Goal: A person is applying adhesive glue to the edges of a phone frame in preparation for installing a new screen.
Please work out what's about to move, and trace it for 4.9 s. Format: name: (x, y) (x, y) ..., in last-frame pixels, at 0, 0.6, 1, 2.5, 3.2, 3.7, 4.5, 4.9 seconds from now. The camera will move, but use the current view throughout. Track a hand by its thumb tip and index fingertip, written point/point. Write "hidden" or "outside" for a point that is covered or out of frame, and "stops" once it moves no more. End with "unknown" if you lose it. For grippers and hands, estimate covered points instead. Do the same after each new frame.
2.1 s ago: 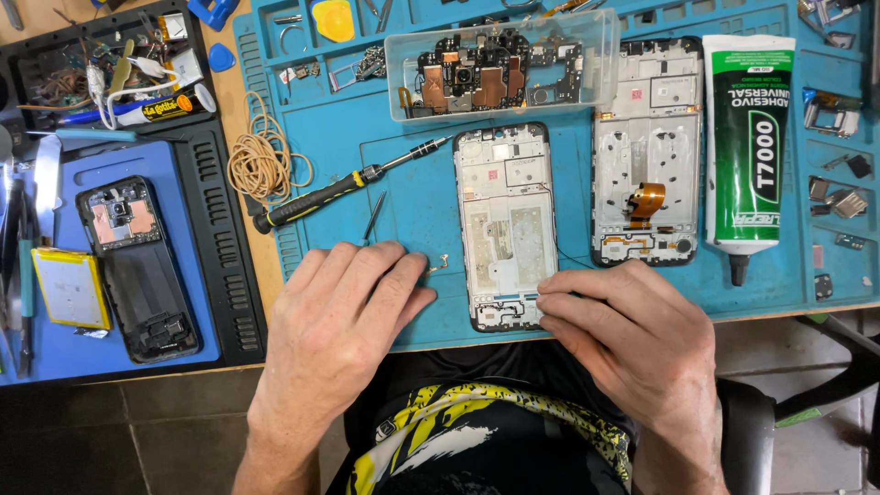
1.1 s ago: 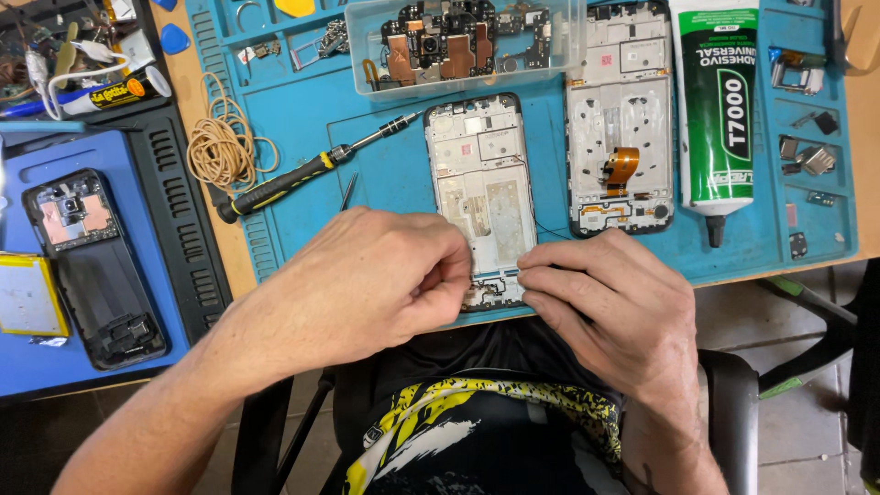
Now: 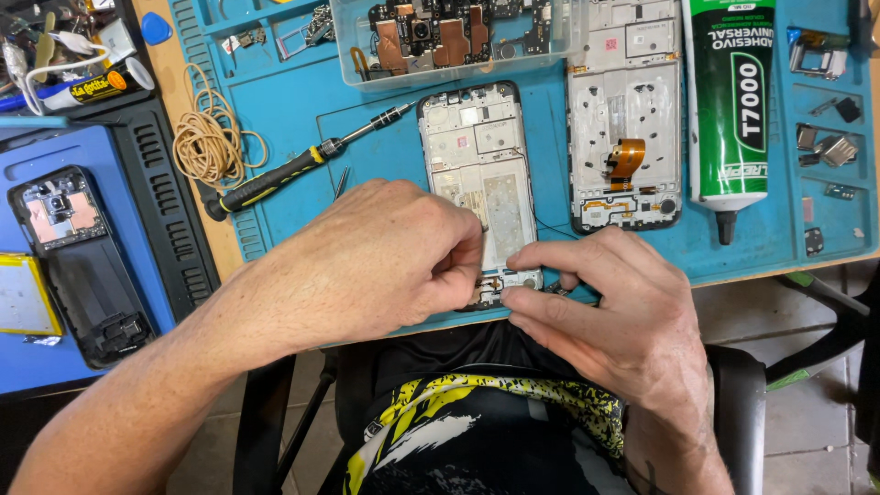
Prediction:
left hand: (444, 270)/(445, 294) (445, 273)/(440, 288) (433, 270)/(429, 294) (448, 259)/(420, 274) (448, 259)/(421, 273) (458, 266)/(429, 277) (454, 261)/(425, 279) (451, 265)/(434, 287)
right hand: (507, 300)/(512, 300) (508, 292)/(503, 294) (508, 290)/(500, 293) (499, 290)/(495, 295) (500, 288)/(496, 293) (501, 293)/(499, 294) (499, 291)/(508, 300) (498, 291)/(500, 298)

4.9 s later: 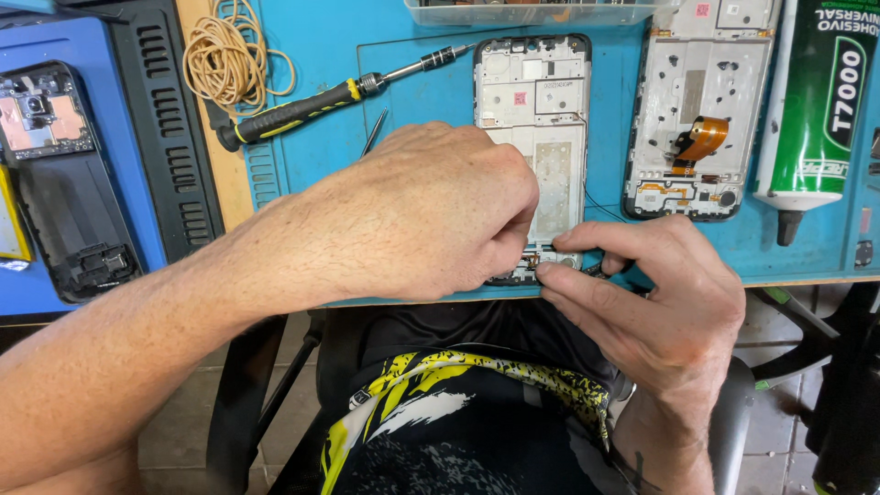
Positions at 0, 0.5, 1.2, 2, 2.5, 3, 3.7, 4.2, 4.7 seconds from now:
left hand: (492, 235)/(470, 256) (487, 229)/(463, 259) (501, 224)/(463, 245) (497, 230)/(460, 248) (506, 249)/(467, 254) (503, 270)/(470, 282) (491, 270)/(498, 260) (504, 280)/(526, 252) (499, 277)/(528, 261)
right hand: (541, 268)/(542, 277) (541, 267)/(542, 270) (540, 267)/(544, 270) (542, 266)/(549, 277) (540, 265)/(542, 276) (538, 268)/(541, 268) (539, 264)/(538, 258) stops

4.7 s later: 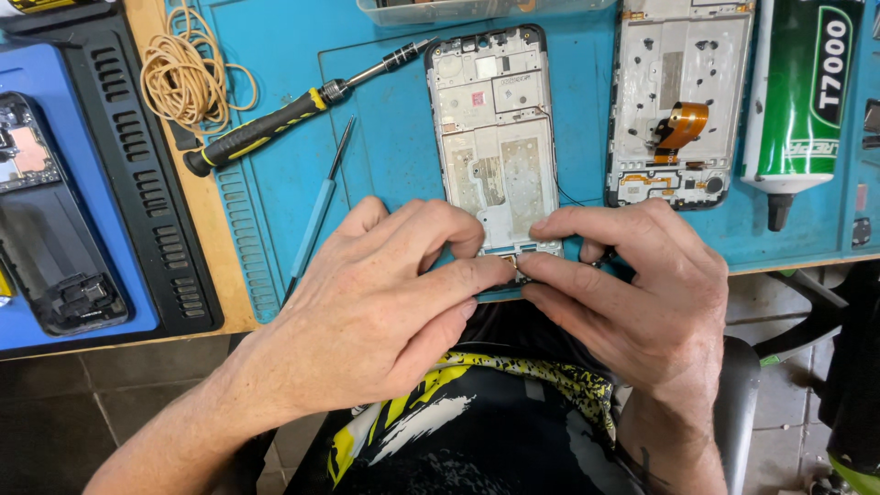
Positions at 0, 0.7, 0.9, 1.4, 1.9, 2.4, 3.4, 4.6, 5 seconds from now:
blue double-ended pry tool: (312, 227) (301, 241) (320, 303) (376, 341) (419, 373) (433, 371) (424, 325) (367, 347) (439, 325)
small orange flex cable: (510, 261) (491, 261) stops
left hand: (474, 288)/(503, 268) (298, 228)/(285, 235) (329, 294)/(326, 281) (342, 400)/(409, 351) (457, 395)/(465, 357) (469, 377)/(469, 358) (449, 341)/(464, 320) (385, 370)/(404, 338) (455, 336)/(467, 318)
right hand: (519, 268)/(521, 261) (516, 267)/(517, 269) (514, 264)/(516, 269) (516, 272)/(521, 269) (517, 276)/(531, 277) (521, 271)/(531, 273) (521, 274)/(540, 268) (514, 285)/(511, 284) (517, 293)/(514, 273)

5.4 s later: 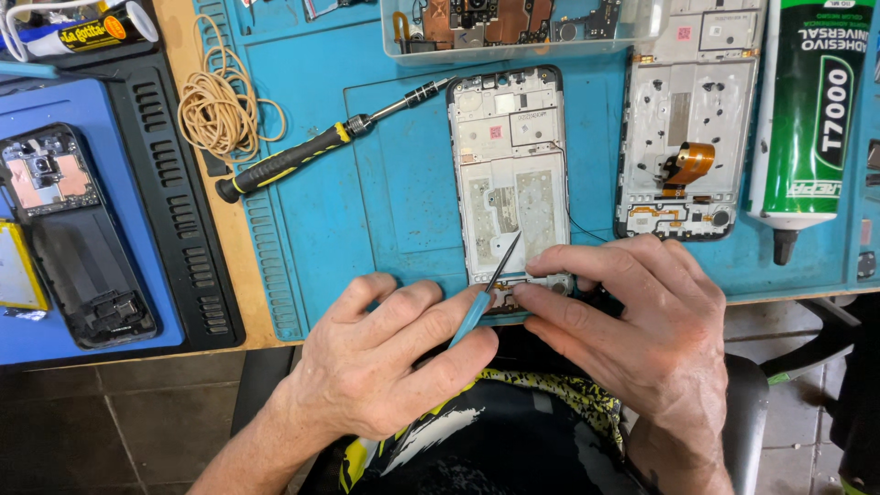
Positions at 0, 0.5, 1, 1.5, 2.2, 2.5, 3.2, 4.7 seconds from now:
blue double-ended pry tool: (455, 344) (464, 348) (468, 342) (400, 335) (444, 348) (452, 344) (389, 358) (450, 358)
left hand: (471, 359)/(483, 335) (481, 360)/(492, 336) (480, 357)/(494, 334) (405, 378)/(444, 325) (462, 377)/(474, 336) (459, 367)/(482, 332) (403, 393)/(429, 351) (465, 381)/(475, 358)
right hand: (520, 317)/(520, 295) (515, 305)/(521, 298) (519, 309)/(529, 291) (504, 313)/(514, 291) (506, 306)/(510, 291) (498, 317)/(504, 292) (491, 321)/(488, 289) (513, 321)/(528, 310)

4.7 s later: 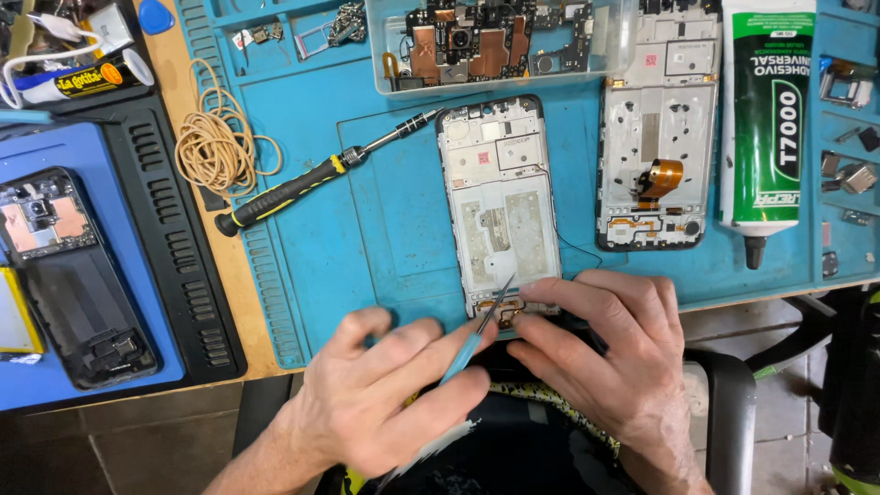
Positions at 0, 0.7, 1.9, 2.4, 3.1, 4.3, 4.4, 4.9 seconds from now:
blue double-ended pry tool: (450, 377) (402, 402) (422, 389) (429, 380) (445, 380) stops
left hand: (465, 398)/(473, 375) (437, 421)/(430, 371) (450, 406)/(445, 363) (459, 391)/(456, 355) (477, 393)/(469, 356) (483, 399)/(473, 361) (481, 400)/(471, 361) (480, 392)/(471, 360)
right hand: (507, 336)/(521, 324) (508, 322)/(499, 307) (521, 342)/(543, 320) (562, 334)/(560, 326) (551, 334)/(560, 333) (542, 337)/(551, 337) stops

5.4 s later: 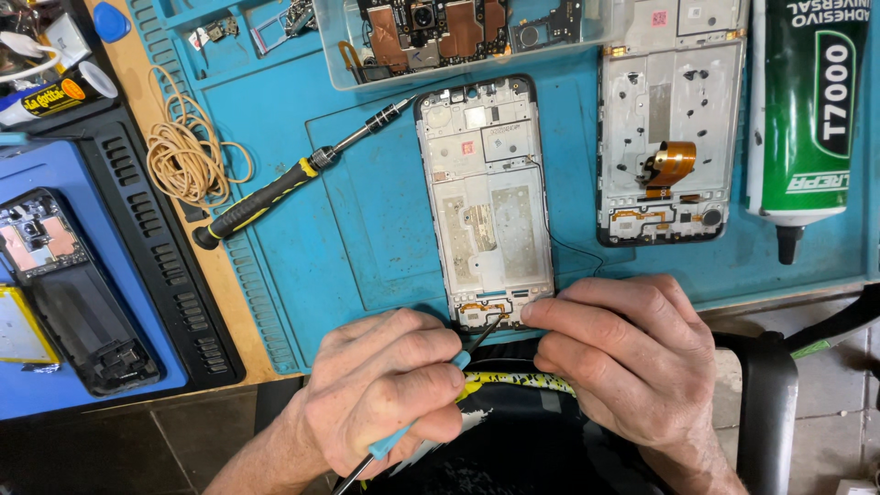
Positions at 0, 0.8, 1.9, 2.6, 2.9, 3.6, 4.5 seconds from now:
blue double-ended pry tool: (419, 406) (419, 405) (299, 394) (370, 409) (363, 391) (341, 398) (323, 403)
silver phone frame with black rim: (484, 202) (484, 202) (485, 208) (482, 217) (484, 215) (476, 221) (475, 224)
left hand: (449, 424)/(449, 378) (450, 424)/(450, 380) (343, 394)/(340, 365) (428, 412)/(408, 386) (424, 400)/(399, 370) (400, 408)/(377, 375) (370, 420)/(361, 379)
right hand: (534, 344)/(548, 344) (534, 344)/(548, 344) (554, 357)/(571, 355) (537, 382)/(566, 357) (523, 354)/(549, 356) (551, 349)/(583, 348) (690, 311)/(644, 341)

